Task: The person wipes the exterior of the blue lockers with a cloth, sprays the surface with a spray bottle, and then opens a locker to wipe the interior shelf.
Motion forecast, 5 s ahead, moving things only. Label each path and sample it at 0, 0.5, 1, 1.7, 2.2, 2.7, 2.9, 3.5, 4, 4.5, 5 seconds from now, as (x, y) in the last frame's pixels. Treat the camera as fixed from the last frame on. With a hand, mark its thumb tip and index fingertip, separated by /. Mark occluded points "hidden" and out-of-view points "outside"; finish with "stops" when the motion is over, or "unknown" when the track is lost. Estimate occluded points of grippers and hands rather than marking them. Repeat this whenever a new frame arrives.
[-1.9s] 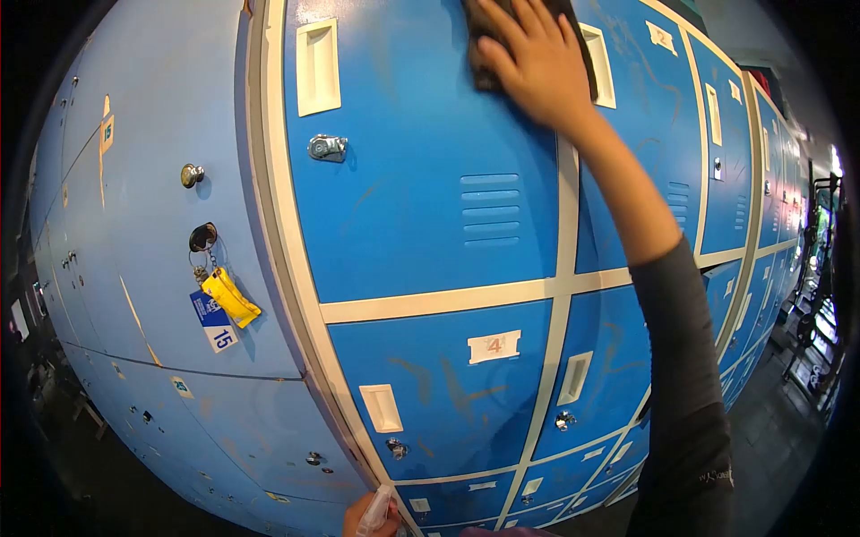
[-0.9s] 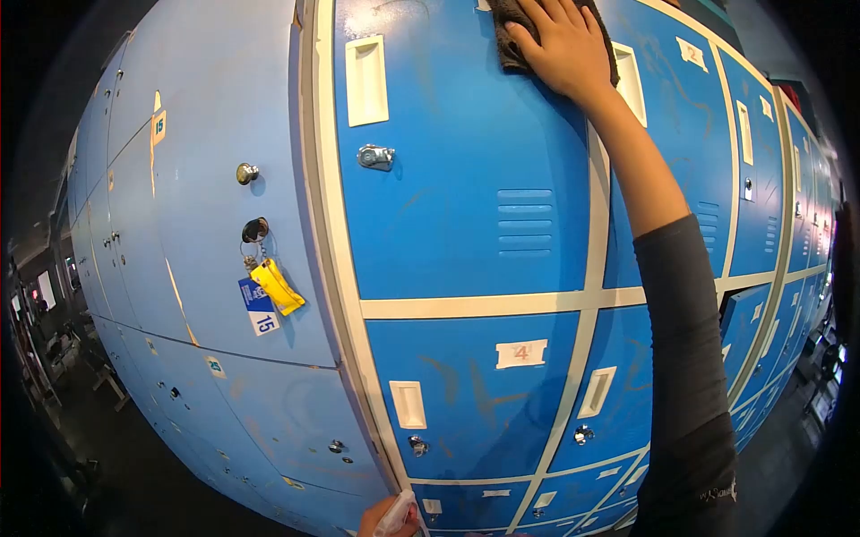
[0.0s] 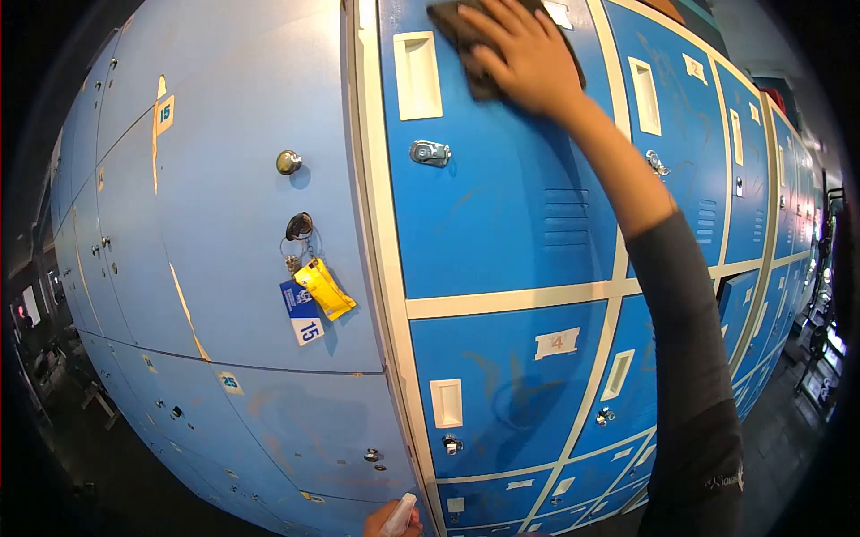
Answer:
dark brown cleaning cloth: (504, 47) (518, 186) (510, 125) (518, 178) (579, 85) (580, 153) (545, 324) (488, 43) (490, 335) (525, 48) (525, 272)
clear plastic spray bottle: (399, 518) (382, 521) (383, 521) (382, 521) (394, 514) (399, 514) (402, 512) (406, 515) (401, 527) (398, 526) (386, 536)
left hand: (419, 517)/(419, 518) (403, 518)/(400, 522) (401, 521)/(399, 524) (400, 529)/(397, 525) (413, 520)/(408, 517) (419, 519)/(415, 516) (420, 515)/(417, 509) (427, 514)/(420, 514) (420, 524)/(416, 520) (420, 526)/(416, 524) (403, 529)/(400, 520)
right hand: (482, 52)/(462, 9) (493, 215)/(477, 159) (491, 141)/(467, 91) (499, 200)/(484, 144) (561, 89)/(558, 46) (555, 167)/(554, 115) (533, 355)/(512, 321) (462, 24)/outside (479, 374)/(453, 339) (510, 25)/outside (524, 279)/(511, 256)

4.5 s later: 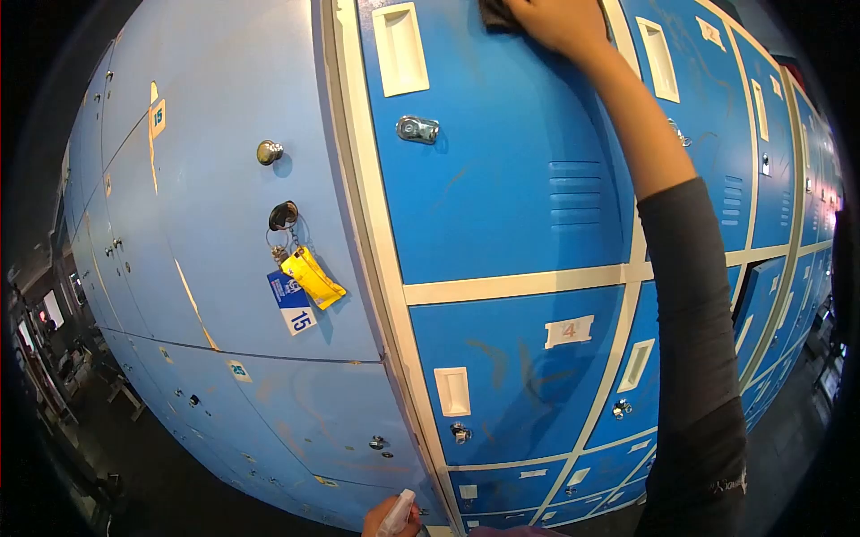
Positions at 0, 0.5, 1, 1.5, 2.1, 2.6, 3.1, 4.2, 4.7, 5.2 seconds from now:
dark brown cleaning cloth: (517, 11) (529, 254) (384, 112) hidden hidden (648, 438) (520, 509) (499, 498) (516, 486) (689, 377)
clear plastic spray bottle: (398, 517) (386, 526) outside (370, 536) (419, 525) (456, 508) (513, 471) (391, 363) (415, 373) (416, 406)
bright blue vented locker door: (504, 128) (504, 128) (501, 98) (717, 116) (726, 164) (709, 167) stops
left hand: (419, 517)/(416, 515) (403, 519)/(401, 510) (392, 536)/(391, 526) (385, 532)/(380, 521) (433, 519)/(430, 510) (469, 505)/(464, 490) (536, 457)/(527, 428) (415, 331)/(418, 300) (442, 348)/(447, 317) (436, 399)/(432, 338)
right hand: outside (528, 262)/(513, 237) (362, 60)/(368, 52) (805, 168)/(794, 156) (802, 220)/(797, 219) (674, 422)/(659, 414) (522, 482)/(503, 482) (504, 486)/(491, 481) (506, 481)/(494, 474) (640, 378)/(655, 332)

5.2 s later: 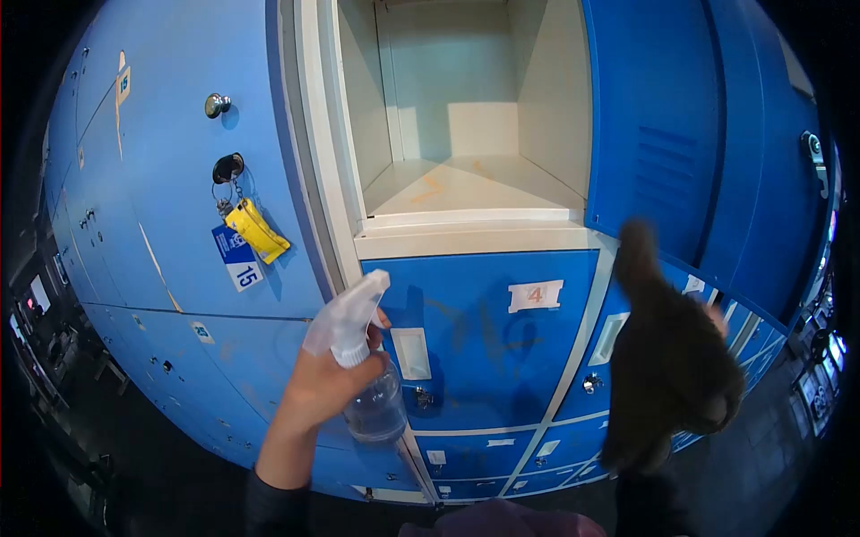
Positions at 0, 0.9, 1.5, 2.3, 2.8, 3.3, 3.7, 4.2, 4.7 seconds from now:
dark brown cleaning cloth: (665, 362) (446, 191) (448, 166) (425, 196) (416, 180) (402, 170) (399, 183) (432, 185) (460, 166)
clear plastic spray bottle: (363, 369) (331, 394) (343, 372) (330, 391) (329, 377) (339, 370) (327, 389) (330, 378) (348, 369)
left hand: (384, 362)/(382, 296) (345, 410)/(351, 371) (346, 400)/(353, 376) (348, 400)/(358, 377) (352, 399)/(362, 372) (356, 396)/(366, 369) (346, 407)/(359, 385) (346, 398)/(358, 377) (350, 390)/(361, 369)
right hand: (609, 356)/(629, 306) (421, 188)/(420, 180) (438, 166)/(439, 163) (395, 203)/(405, 188) (397, 175)/(396, 173) (383, 172)/(384, 170) (371, 206)/(367, 197) (402, 183)/(406, 179) (446, 162)/(448, 161)

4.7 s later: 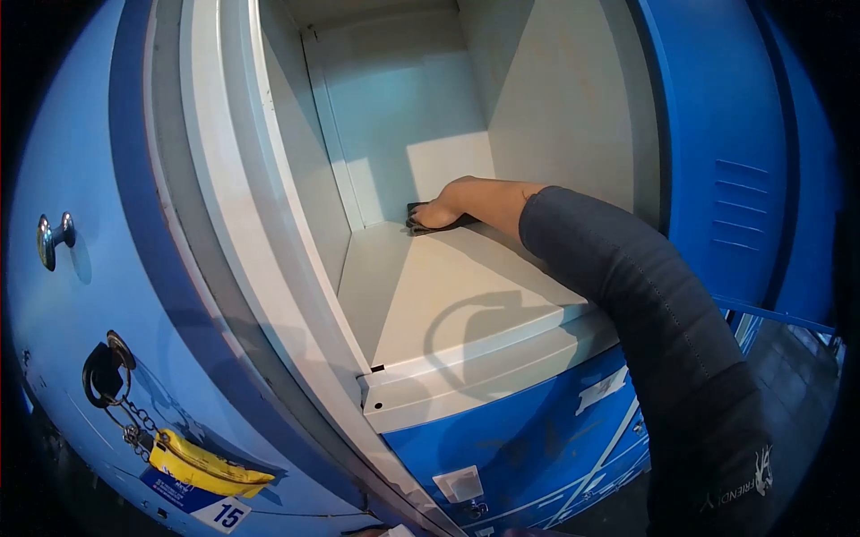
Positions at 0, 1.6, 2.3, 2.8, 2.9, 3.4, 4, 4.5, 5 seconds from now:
dark brown cleaning cloth: (433, 220) hidden (597, 307) (501, 229) (485, 221) (481, 209) (563, 304) (467, 240) (442, 218)
clear plastic spray bottle: (396, 533) hidden outside outside (390, 533) (401, 533) outside outside (401, 530)

